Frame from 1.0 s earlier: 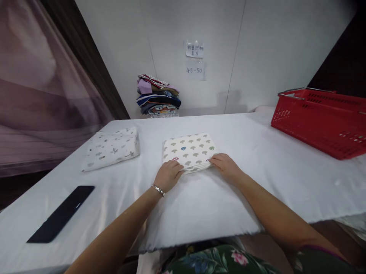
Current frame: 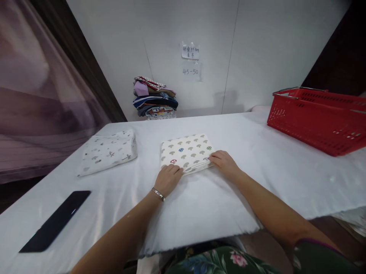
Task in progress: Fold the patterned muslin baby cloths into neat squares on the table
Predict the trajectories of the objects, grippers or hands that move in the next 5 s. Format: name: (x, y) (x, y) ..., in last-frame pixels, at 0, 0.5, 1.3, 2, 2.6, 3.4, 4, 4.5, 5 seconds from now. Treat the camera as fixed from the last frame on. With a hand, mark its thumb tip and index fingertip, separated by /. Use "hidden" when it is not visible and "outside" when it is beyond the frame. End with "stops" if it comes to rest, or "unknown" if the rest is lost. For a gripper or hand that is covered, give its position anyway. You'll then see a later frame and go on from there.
left hand: (182, 172)/(182, 172) (179, 177)/(184, 169) (173, 175)/(180, 169) (161, 178)/(175, 168) (167, 180)/(175, 169) (183, 171)/(184, 170) (185, 174)/(184, 172) (184, 173)/(183, 173) (182, 172)/(184, 171)
right hand: (212, 160)/(207, 160) (216, 162)/(208, 158) (216, 164)/(209, 161) (217, 163)/(209, 157) (216, 166)/(208, 159) (204, 167)/(202, 166) (205, 168)/(202, 167) (207, 167)/(202, 167) (209, 166)/(202, 165)

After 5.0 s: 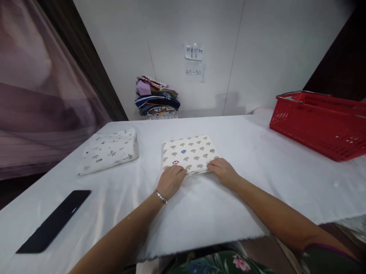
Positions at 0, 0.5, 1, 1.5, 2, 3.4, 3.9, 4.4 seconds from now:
cream mushroom-print muslin cloth: (189, 155) (189, 154) (190, 155) (189, 152) (219, 163) (203, 177) stops
left hand: (185, 174)/(186, 173) (181, 180)/(186, 170) (161, 178)/(172, 169) (165, 172)/(173, 161) (174, 152)/(184, 148) (178, 168)/(177, 168) (177, 170)/(178, 172) (176, 167)/(179, 165)
right hand: (213, 169)/(206, 167) (215, 168)/(209, 163) (221, 167)/(211, 161) (223, 157)/(213, 151) (222, 115)/(218, 104) (199, 146)/(197, 149) stops

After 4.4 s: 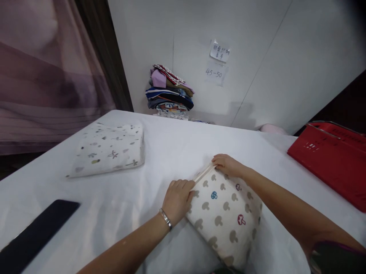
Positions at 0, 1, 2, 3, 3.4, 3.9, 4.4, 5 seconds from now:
left hand: (192, 191)/(195, 188) (192, 193)/(194, 187) (195, 194)/(201, 185) (199, 189)/(198, 190) (204, 190)/(199, 193) (198, 181)/(195, 186) stops
right hand: (216, 167)/(213, 169) (218, 170)/(214, 169) (222, 169)/(219, 171) (220, 170)/(216, 171) (225, 171)/(217, 166) (218, 163)/(214, 163) (215, 164)/(210, 164) (216, 167)/(212, 166)

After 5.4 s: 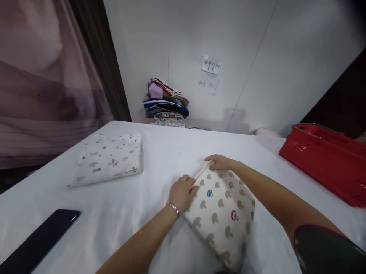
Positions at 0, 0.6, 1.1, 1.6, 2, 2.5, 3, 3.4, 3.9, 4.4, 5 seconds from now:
cream mushroom-print muslin cloth: (220, 211) (220, 211) (219, 211) (220, 211) (219, 211) (217, 210) (218, 209) (218, 207) (218, 207) (217, 207) (218, 202)
left hand: (197, 185)/(196, 184) (195, 186)/(197, 188) (195, 181)/(196, 187) (196, 185)/(193, 186) (194, 182)/(191, 188) (191, 179)/(189, 185) (192, 182)/(188, 187) stops
right hand: (212, 168)/(205, 161) (214, 166)/(212, 169) (212, 168)/(209, 169) (211, 168)/(210, 169) (211, 166)/(209, 167) (209, 165)/(205, 165) (210, 166)/(207, 159) (207, 174)/(207, 163) (208, 183)/(208, 169) (202, 200)/(202, 180) (224, 189)/(225, 177)

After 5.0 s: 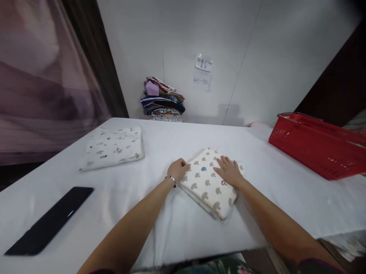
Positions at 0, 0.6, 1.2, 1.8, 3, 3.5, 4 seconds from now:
cream mushroom-print muslin cloth: (211, 180) (213, 181) (213, 181) (211, 180) (211, 179) (211, 179) (219, 173)
left hand: (189, 165)/(186, 167) (208, 188)/(204, 175) (207, 187)/(203, 174) (200, 178)/(193, 167) (189, 165)/(186, 167) (191, 165)/(186, 167) (200, 174)/(191, 168)
right hand: (216, 168)/(218, 160) (205, 188)/(204, 174) (210, 193)/(205, 181) (224, 171)/(224, 164) (237, 165)/(241, 161) (236, 166)/(240, 158) (231, 154)/(236, 149)

